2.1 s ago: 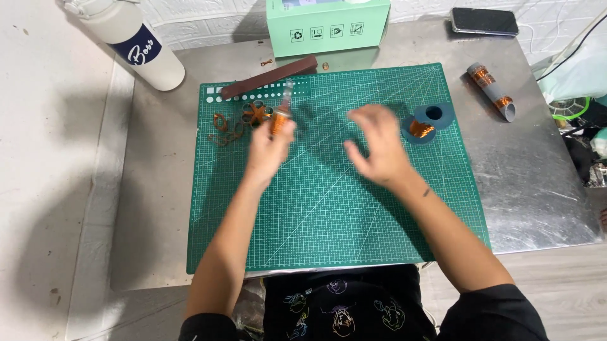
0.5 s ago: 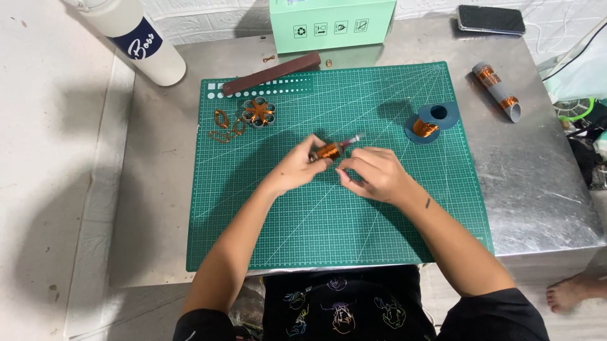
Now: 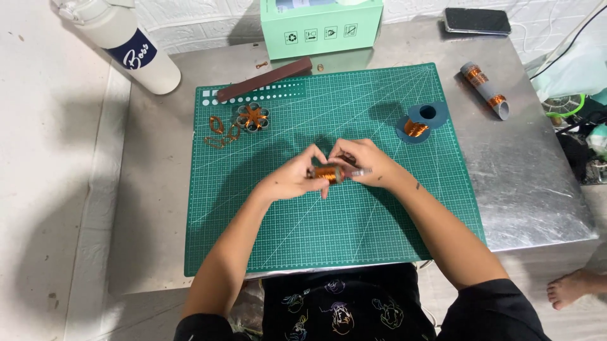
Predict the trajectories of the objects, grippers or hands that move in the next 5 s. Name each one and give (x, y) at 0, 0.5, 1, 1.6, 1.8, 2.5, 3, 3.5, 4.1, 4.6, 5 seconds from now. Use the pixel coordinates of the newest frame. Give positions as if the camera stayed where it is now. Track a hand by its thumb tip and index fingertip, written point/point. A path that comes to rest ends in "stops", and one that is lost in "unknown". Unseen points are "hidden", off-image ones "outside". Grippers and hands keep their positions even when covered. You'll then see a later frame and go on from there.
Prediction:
motor rotor wound with copper wire: (329, 174) (326, 154) (317, 155) (332, 175) (327, 167) (314, 164) (318, 171) (308, 144) (306, 137) stops
left hand: (324, 182)/(328, 168) (331, 176)/(323, 149) (325, 165)/(313, 145) (340, 187)/(332, 169) (334, 179)/(326, 174) (317, 178)/(312, 162) (321, 182)/(318, 172) (315, 155)/(312, 156) (313, 141)/(310, 154) stops
right hand: (333, 160)/(335, 164) (335, 162)/(334, 163) (330, 152)/(329, 155) (337, 154)/(337, 154) (333, 158)/(335, 157) (330, 156)/(324, 154) (325, 169)/(326, 167) (319, 166)/(321, 165) outside/(293, 334) (257, 307)/(271, 297) (270, 264)/(277, 261)

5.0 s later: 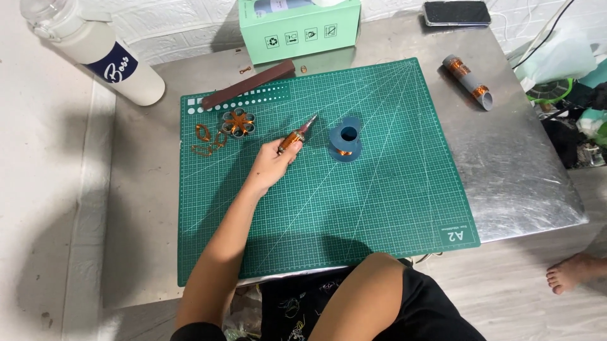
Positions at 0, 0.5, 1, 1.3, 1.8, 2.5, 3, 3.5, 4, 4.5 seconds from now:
motor rotor wound with copper wire: (291, 140) (278, 130) (223, 119) (157, 129) (230, 122) (294, 144) (308, 167) (311, 167) (297, 141) (306, 155)
blue spool of copper wire: (345, 140) (349, 134) (353, 128) (400, 117) (404, 113) (412, 106) stops
left hand: (299, 143)/(295, 158) (283, 132)/(290, 143) (229, 115)/(240, 122) (155, 123)/(171, 127) (236, 119)/(247, 128) (303, 153)/(300, 149) (310, 178)/(309, 165) (316, 175)/(316, 166) (303, 161)/(295, 136) (313, 175)/(308, 157)
right hand: (256, 271)/(264, 267) (328, 148)/(332, 144) (335, 141)/(357, 138) (382, 104)/(403, 118) (365, 107)/(379, 93) (310, 155)/(311, 156) (324, 163)/(318, 158) (313, 166)/(318, 163) (311, 153)/(315, 155) (306, 164)/(297, 146)

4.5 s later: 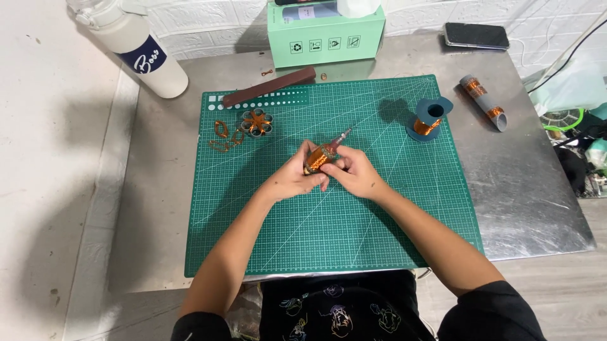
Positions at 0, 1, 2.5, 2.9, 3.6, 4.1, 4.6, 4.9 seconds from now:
motor rotor wound with copper wire: (320, 157) (333, 141) (333, 140) (331, 140) (325, 141) (323, 153) (314, 163) (315, 163)
left hand: (325, 178)/(321, 160) (256, 120)/(278, 115) (282, 139)/(293, 120) (325, 156)/(321, 126) (318, 153)/(315, 135) (302, 140)/(309, 140) (319, 161)/(326, 162) (314, 168)/(323, 154)
right hand: (319, 166)/(312, 148) (336, 144)/(341, 157) (336, 142)/(343, 159) (331, 142)/(325, 146) (334, 150)/(331, 131) (324, 161)/(336, 170) (326, 165)/(319, 152) (325, 167)/(315, 155)

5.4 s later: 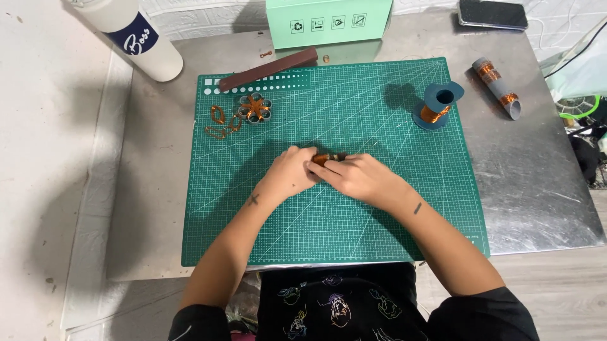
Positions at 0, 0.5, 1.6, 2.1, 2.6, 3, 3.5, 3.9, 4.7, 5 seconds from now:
motor rotor wound with copper wire: (321, 160) (330, 177) (328, 168) (324, 166) (345, 184) (328, 170) (317, 153) (336, 177) (315, 152) (321, 160)
left hand: (314, 174)/(314, 169) (315, 175)/(316, 168) (314, 171)/(316, 161) (311, 165)/(312, 160) (325, 177)/(325, 177) (316, 169)/(313, 169) (300, 160)/(300, 153) (315, 168)/(321, 165) (302, 159)/(306, 150) (299, 162)/(304, 154)
right hand: (327, 170)/(312, 168) (333, 154)/(329, 151) (335, 163)/(331, 166) (328, 166)/(326, 170) (343, 148)/(336, 157) (331, 160)/(326, 166) (319, 177)/(319, 179) (341, 153)/(333, 153) (327, 172)/(322, 173) (327, 177)/(323, 184)

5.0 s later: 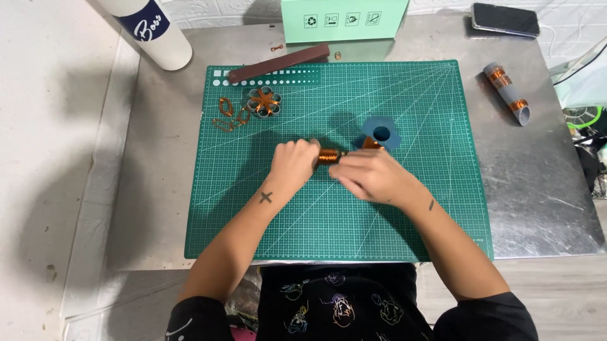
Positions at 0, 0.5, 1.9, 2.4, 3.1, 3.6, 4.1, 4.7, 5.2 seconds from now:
motor rotor wound with copper wire: (327, 156) (326, 165) (289, 114) (219, 94) (270, 109) (320, 133) (328, 147) (342, 170) (317, 141)
blue spool of copper wire: (377, 138) (377, 138) (381, 127) (409, 127) (447, 125) stops
left hand: (305, 158)/(311, 150) (320, 166)/(321, 162) (305, 119)/(293, 113) (234, 87)/(224, 87) (289, 112)/(275, 104) (325, 145)/(320, 136) (316, 159)/(319, 151) (324, 163)/(326, 160) (297, 141)/(301, 142)
right hand: (336, 173)/(332, 180) (347, 160)/(337, 153) (357, 142)/(358, 114) (375, 131)/(400, 99) (378, 122)/(383, 88) (333, 159)/(330, 158) (337, 159)/(335, 160) (357, 143)/(348, 139) (326, 176)/(324, 178)

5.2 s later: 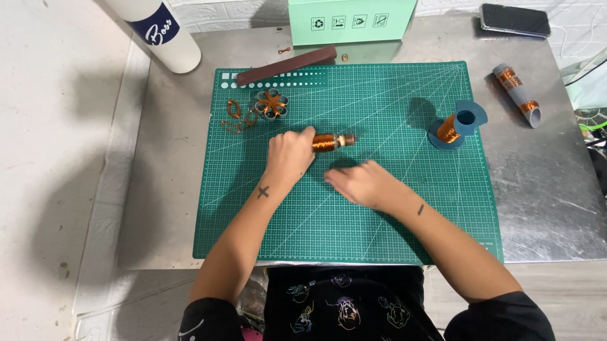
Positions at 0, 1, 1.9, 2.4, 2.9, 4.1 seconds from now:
motor rotor wound with copper wire: (323, 143) (326, 145) (328, 151) (335, 163) (334, 159) (334, 141)
left hand: (304, 143)/(308, 144) (311, 152)/(315, 143) (309, 158)/(314, 153) (328, 166)/(329, 167) (315, 161)/(318, 159) (342, 154)/(340, 140)
right hand: (333, 178)/(330, 179) (335, 177)/(335, 181) (340, 170)/(337, 174) (350, 158)/(342, 160) (342, 162)/(342, 167) (347, 153)/(353, 154)

